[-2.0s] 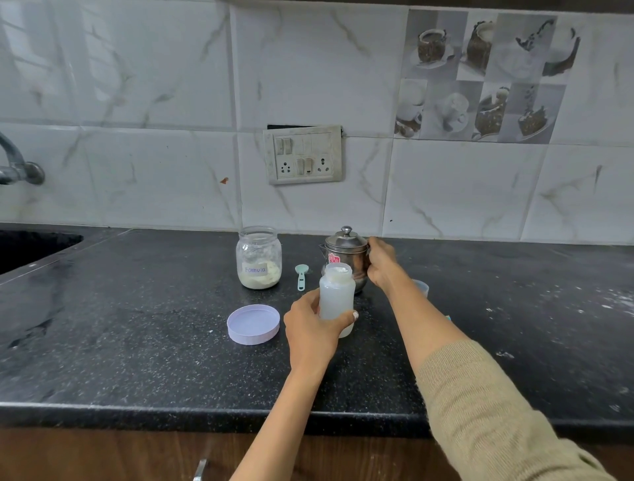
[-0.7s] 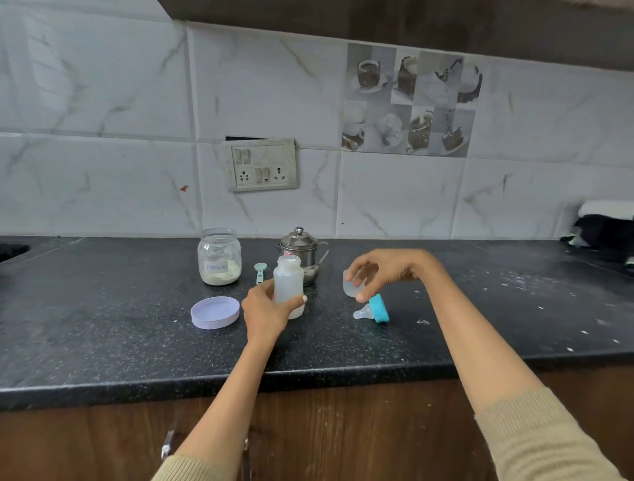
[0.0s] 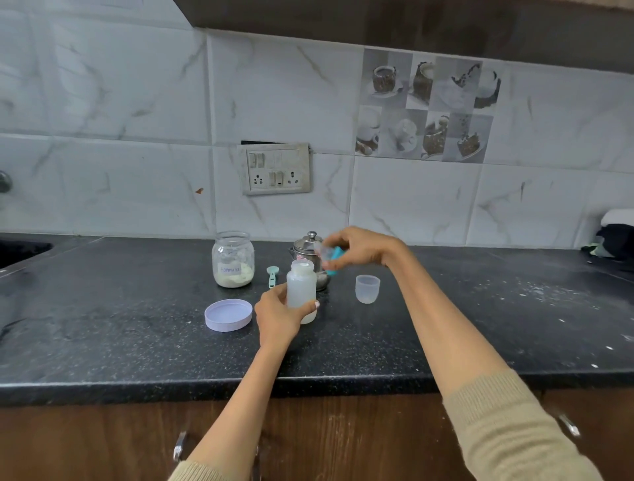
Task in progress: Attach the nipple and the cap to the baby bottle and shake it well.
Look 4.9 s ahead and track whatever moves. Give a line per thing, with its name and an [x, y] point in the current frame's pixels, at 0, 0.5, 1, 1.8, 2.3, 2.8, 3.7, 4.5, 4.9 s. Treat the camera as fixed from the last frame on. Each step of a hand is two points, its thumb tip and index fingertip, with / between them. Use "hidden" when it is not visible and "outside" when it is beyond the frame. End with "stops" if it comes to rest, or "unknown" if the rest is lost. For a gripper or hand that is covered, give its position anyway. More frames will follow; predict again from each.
bottle nipple with teal ring: [333, 255] [301, 256] [302, 263] stops
clear bottle cap: [368, 289] [368, 289] [368, 289] [368, 289] [368, 289] [361, 278] [350, 262] [302, 253] [302, 253]
right hand: [322, 267]/[319, 251] [297, 271]/[292, 251] [310, 269]/[287, 259] [293, 270]/[304, 260] [295, 280]/[306, 263] [281, 272]/[312, 258] [329, 267]/[343, 257] [294, 254]/[294, 243] [297, 257]/[292, 244]

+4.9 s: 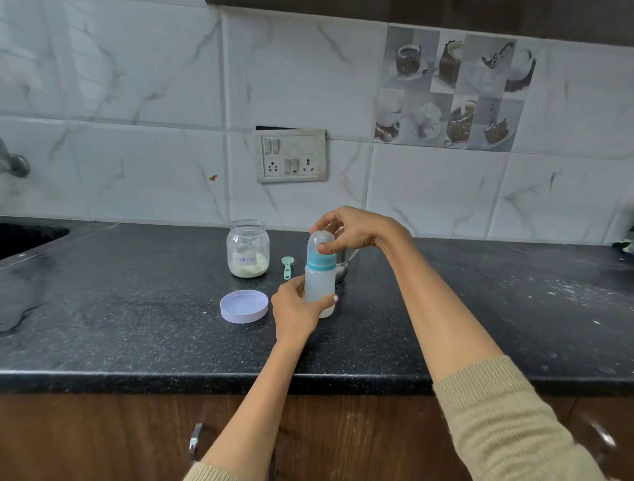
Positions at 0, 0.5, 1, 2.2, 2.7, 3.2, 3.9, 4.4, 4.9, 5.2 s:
translucent baby bottle: [320, 288] [320, 288] [320, 290] [329, 275] [327, 280] [332, 267] [333, 281] [327, 283] [329, 271] [332, 264]
bottle nipple with teal ring: [321, 257] [321, 260] [322, 258] [336, 242] [328, 247] [347, 236] [334, 250] [333, 250] [341, 238] [346, 233]
clear bottle cap: [322, 245] [320, 243] [323, 245] [339, 230] [330, 236] [354, 224] [335, 237] [335, 237] [348, 227] [353, 221]
left hand: [336, 295]/[310, 277] [335, 295]/[314, 279] [312, 287]/[307, 276] [288, 290]/[287, 280] [290, 293]/[287, 279] [291, 292]/[288, 279] stops
right hand: [316, 248]/[310, 234] [303, 260]/[327, 236] [316, 300]/[326, 265] [320, 274]/[326, 254] [317, 275]/[323, 257] [323, 271]/[331, 253] [322, 278]/[328, 258] [318, 279]/[324, 257] [319, 271]/[328, 249] [322, 266]/[333, 247]

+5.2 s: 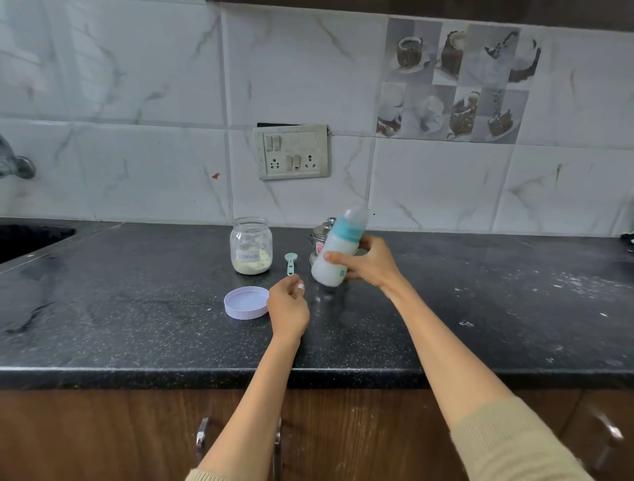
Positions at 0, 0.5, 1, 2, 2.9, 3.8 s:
bottle nipple with teal ring: [349, 228] [333, 238] [333, 235] [344, 231] [335, 236] [352, 226]
clear bottle cap: [355, 216] [333, 225] [333, 222] [349, 219] [337, 224] [359, 215]

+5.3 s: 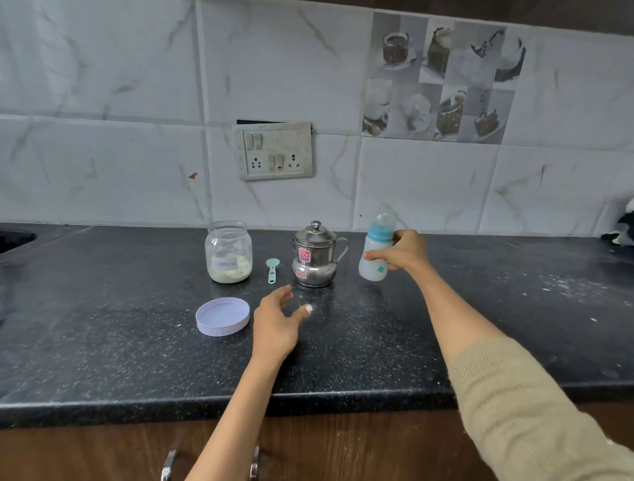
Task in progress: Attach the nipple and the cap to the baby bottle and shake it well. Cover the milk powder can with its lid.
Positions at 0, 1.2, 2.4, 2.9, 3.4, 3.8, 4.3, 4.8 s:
lavender jar lid: [223, 316] [232, 308] [227, 216] [224, 227] stops
left hand: [310, 306]/[286, 283] [264, 311]/[181, 289] [254, 249]/[213, 238] [249, 252]/[218, 240] stops
right hand: [365, 257]/[379, 243] [239, 286]/[246, 280] [209, 222]/[221, 208] [221, 233]/[214, 222] [210, 220]/[221, 198] [210, 227]/[216, 203] [213, 238]/[236, 231] [200, 233]/[233, 231]

